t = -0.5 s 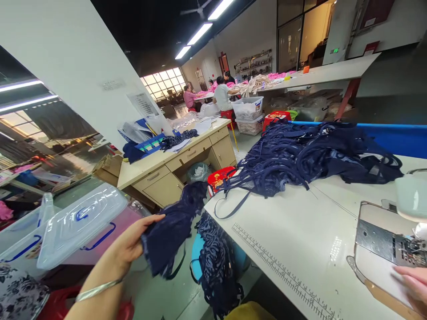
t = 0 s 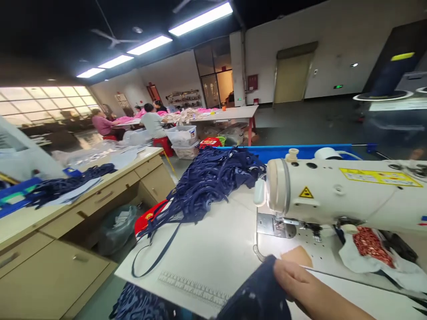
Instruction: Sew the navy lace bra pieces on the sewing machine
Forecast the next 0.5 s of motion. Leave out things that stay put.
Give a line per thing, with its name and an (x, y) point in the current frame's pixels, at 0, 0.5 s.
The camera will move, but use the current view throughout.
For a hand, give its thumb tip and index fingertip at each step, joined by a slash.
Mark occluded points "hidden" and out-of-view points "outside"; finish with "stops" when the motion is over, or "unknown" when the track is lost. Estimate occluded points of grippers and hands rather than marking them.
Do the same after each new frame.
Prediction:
navy lace bra piece: (257, 295) (245, 281)
right hand: (272, 264)/(262, 285) (271, 280)/(265, 294)

